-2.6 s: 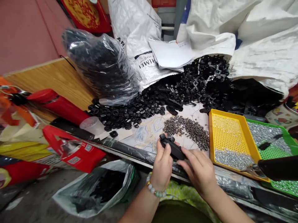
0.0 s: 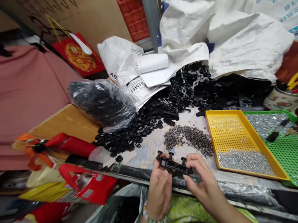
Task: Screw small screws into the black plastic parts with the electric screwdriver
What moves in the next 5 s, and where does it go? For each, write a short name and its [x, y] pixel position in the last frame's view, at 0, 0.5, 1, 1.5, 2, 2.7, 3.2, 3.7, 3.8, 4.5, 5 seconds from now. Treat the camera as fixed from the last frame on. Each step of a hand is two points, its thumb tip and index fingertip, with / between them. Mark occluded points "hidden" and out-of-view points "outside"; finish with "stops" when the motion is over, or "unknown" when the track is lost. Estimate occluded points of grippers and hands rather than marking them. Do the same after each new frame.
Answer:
black plastic assembly with knobs: [175, 166] [174, 170] [176, 169] [179, 164] [200, 169] [209, 177] [210, 176] [210, 177] [211, 177] [209, 175] [208, 175]
black electric screwdriver: [276, 126] [276, 126] [276, 126] [276, 126] [276, 126] [292, 103] [257, 101] [270, 98] [293, 98] [262, 142] [251, 149]
left hand: [166, 168]/[164, 155] [166, 171]/[165, 164] [167, 165]/[163, 159] unknown
right hand: [187, 174]/[185, 170] [187, 177]/[186, 174] [189, 179]/[187, 173] [191, 174]/[190, 172] [197, 168]/[196, 164] [263, 102]/[263, 97] [240, 102]/[239, 101] [249, 99]/[249, 95] [259, 101]/[259, 94] [220, 153]/[218, 136] [223, 156]/[224, 138]

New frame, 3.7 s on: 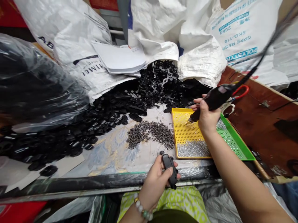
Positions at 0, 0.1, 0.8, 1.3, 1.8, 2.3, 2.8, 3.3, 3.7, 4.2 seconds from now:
black plastic assembly with knobs: [169, 169] [170, 169] [169, 168] [168, 167] [164, 162] [165, 163] [165, 163] [164, 162] stops
black electric screwdriver: [213, 101] [224, 102] [207, 134] [199, 140] [213, 101] [209, 103] [207, 132] [218, 113] [225, 102] [215, 103]
left hand: [174, 166]/[172, 161] [174, 166]/[172, 161] [173, 165]/[171, 156] [173, 164]/[172, 159] [170, 168]/[166, 152] [169, 167]/[165, 151] [172, 168]/[169, 152] [171, 167]/[168, 153] [169, 167]/[166, 152] [168, 166]/[166, 152]
right hand: [202, 100]/[202, 97] [207, 102]/[208, 97] [177, 147]/[177, 131] [179, 149]/[182, 132] [205, 100]/[204, 100] [202, 101]/[200, 102] [192, 140]/[186, 125] unknown

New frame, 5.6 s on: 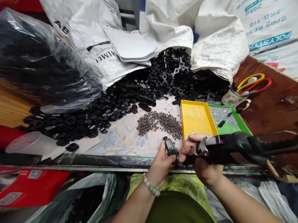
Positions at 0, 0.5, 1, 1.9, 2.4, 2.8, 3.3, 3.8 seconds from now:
black plastic assembly with knobs: [171, 151] [137, 142] [120, 137] [159, 146] [159, 144] [170, 148] [177, 153] [178, 152]
black electric screwdriver: hidden hidden [224, 106] [224, 106] [224, 106] [248, 89] [286, 108] [282, 112]
small round black plastic cap: hidden hidden hidden [165, 148] [165, 147] [173, 151] [178, 153] [178, 152]
left hand: [178, 155]/[175, 140] [143, 145]/[138, 135] [128, 138]/[119, 127] [162, 155]/[154, 135] [161, 157]/[157, 137] [178, 153]/[171, 140] [184, 152]/[175, 142] [186, 152]/[175, 141]

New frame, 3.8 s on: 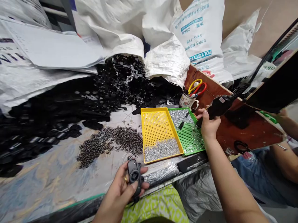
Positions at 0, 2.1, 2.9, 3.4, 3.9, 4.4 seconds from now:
black electric screwdriver: [217, 108] [153, 121] stops
black plastic frame with knobs: hidden hidden [141, 107] [94, 178] outside [74, 200]
left hand: [141, 174]/[134, 161] [106, 176]/[113, 162] [113, 171]/[121, 161] [93, 186]/[95, 175] [88, 205]/[102, 205] [63, 203]/[72, 183]

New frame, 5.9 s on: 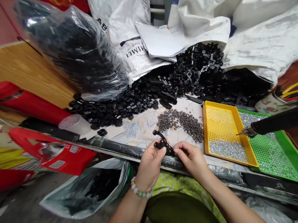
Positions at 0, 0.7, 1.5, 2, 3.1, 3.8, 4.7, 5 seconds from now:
black plastic frame with knobs: [163, 144] [164, 142] [166, 143] [166, 144] [166, 146] [168, 146] [170, 144] [174, 143]
left hand: [167, 147]/[167, 142] [169, 146]/[168, 141] [168, 145]/[165, 140] [167, 143]/[167, 140] [169, 145]/[169, 140] [171, 145]/[172, 139] [168, 143]/[166, 137] [170, 141]/[164, 129]
right hand: [175, 150]/[174, 153] [176, 149]/[175, 148] [180, 146]/[177, 149] [174, 130]/[174, 130] [176, 136]/[174, 138] [174, 136]/[173, 142] [172, 144]/[172, 145] [175, 143]/[168, 142]

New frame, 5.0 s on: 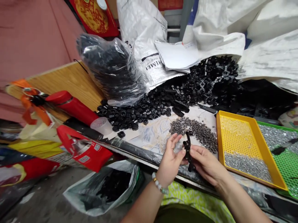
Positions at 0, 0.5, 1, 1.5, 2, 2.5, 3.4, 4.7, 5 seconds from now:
black plastic frame with knobs: [188, 151] [199, 149] [203, 150] [201, 157] [198, 156] [196, 155] [194, 153] [189, 155] [189, 154]
oblong black plastic cover: [178, 112] [180, 112] [175, 142] [184, 154] [187, 153] [189, 157] [191, 160] [184, 151] [184, 151]
left hand: [184, 149]/[178, 135] [183, 113]/[184, 113] [176, 130]/[176, 132] [184, 151]/[180, 139] [190, 155]/[185, 139] [192, 158]/[188, 145] [192, 158]/[189, 145] [186, 149]/[185, 139] [186, 152]/[184, 139]
right hand: [189, 150]/[182, 149] [198, 150]/[196, 149] [203, 149]/[198, 144] [200, 159]/[197, 156] [197, 158]/[195, 154] [194, 156]/[193, 156] [191, 154]/[196, 156] [187, 153]/[189, 154] [187, 153]/[189, 154]

